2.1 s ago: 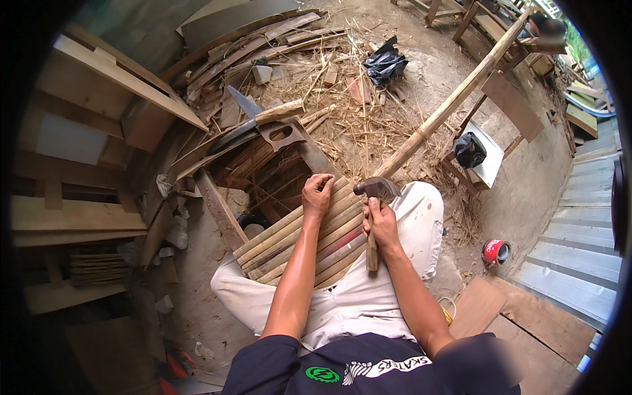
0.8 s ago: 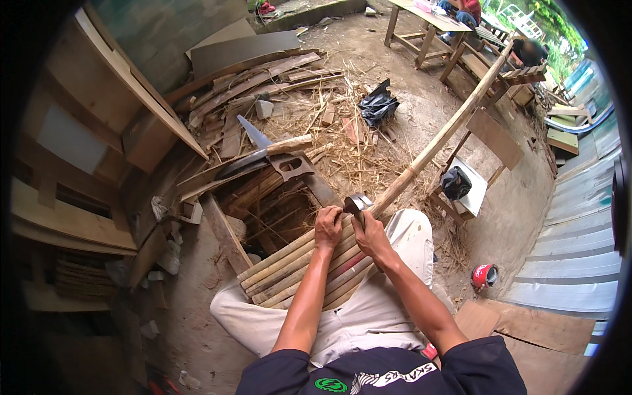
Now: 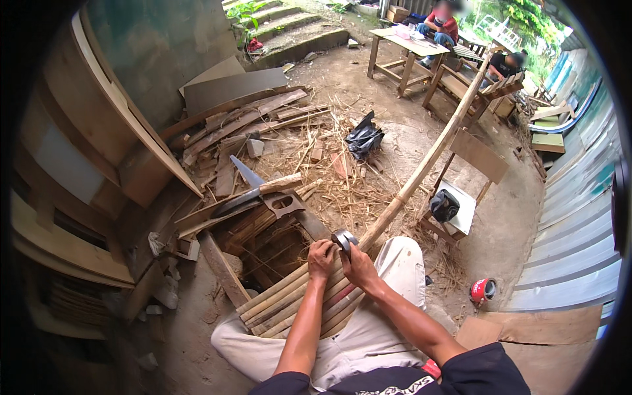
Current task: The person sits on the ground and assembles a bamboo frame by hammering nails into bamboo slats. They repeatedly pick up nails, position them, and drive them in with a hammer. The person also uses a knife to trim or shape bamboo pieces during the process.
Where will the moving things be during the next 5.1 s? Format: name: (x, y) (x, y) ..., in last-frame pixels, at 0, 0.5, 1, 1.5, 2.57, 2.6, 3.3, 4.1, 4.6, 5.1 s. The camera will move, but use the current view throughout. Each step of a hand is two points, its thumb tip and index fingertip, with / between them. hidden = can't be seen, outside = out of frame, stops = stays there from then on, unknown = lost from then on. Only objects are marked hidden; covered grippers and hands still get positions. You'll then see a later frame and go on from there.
claw hammer with wooden handle: (348, 251) (361, 263) (357, 276) (360, 259) (353, 254) (350, 255) (358, 240) (350, 253) (349, 247) (353, 247)
left hand: (335, 247)/(333, 243) (330, 250)/(318, 248) (330, 250)/(311, 254) (332, 252)/(311, 261) (320, 248)/(316, 263) (319, 247)/(316, 262) stops
right hand: (342, 252)/(346, 247) (354, 259)/(357, 256) (352, 283)/(356, 278) (355, 267)/(358, 274) (352, 262)/(355, 274) (350, 262)/(354, 273) (359, 254)/(357, 267) (349, 259)/(355, 272) (349, 254)/(352, 265) (351, 253)/(353, 264)

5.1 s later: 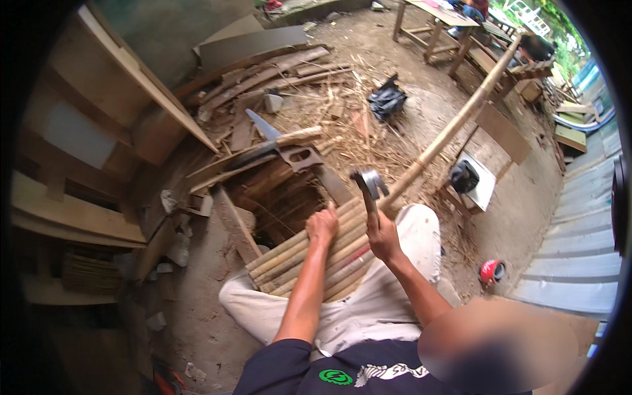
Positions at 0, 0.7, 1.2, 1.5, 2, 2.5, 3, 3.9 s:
claw hammer with wooden handle: (371, 205) (373, 211) (366, 217) (408, 176) (384, 188) (370, 215) (364, 224) (368, 222)
left hand: (331, 203)/(327, 219) (331, 201)/(328, 217) (331, 204)/(327, 219) (332, 204)/(327, 219) (332, 203)/(328, 219) (332, 203)/(328, 218) (329, 205)/(327, 218) (318, 227)/(314, 223)
right hand: (370, 212)/(370, 224) (373, 217)/(372, 233) (364, 222)/(370, 238) (408, 197)/(396, 210) (386, 206)/(381, 224) (375, 227)/(368, 249) (366, 233)/(370, 249) (369, 231)/(371, 246)

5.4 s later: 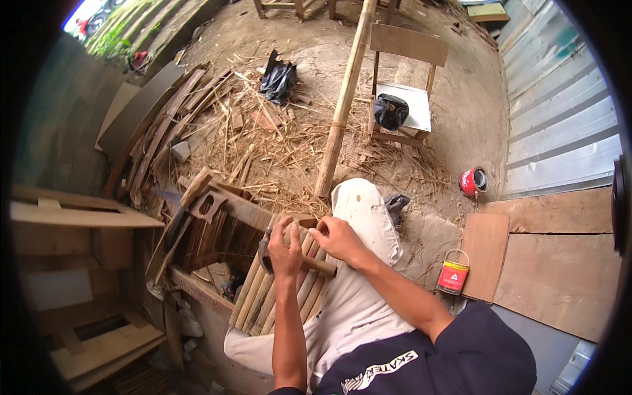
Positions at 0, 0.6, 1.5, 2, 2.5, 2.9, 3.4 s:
small metal nail: hidden hidden hidden hidden (389, 120) (336, 169) (278, 257)
left hand: (293, 225)/(291, 219) (373, 147)/(374, 143) (354, 140)/(359, 143) (355, 139)/(361, 142) (355, 138)/(358, 140) (325, 173)/(322, 168) (280, 261)/(274, 260)
right hand: (311, 233)/(322, 231) (384, 165)/(387, 171) (394, 128)/(397, 125) (394, 126)/(395, 125) (390, 118)/(390, 118) (343, 161)/(336, 159) (287, 256)/(278, 256)

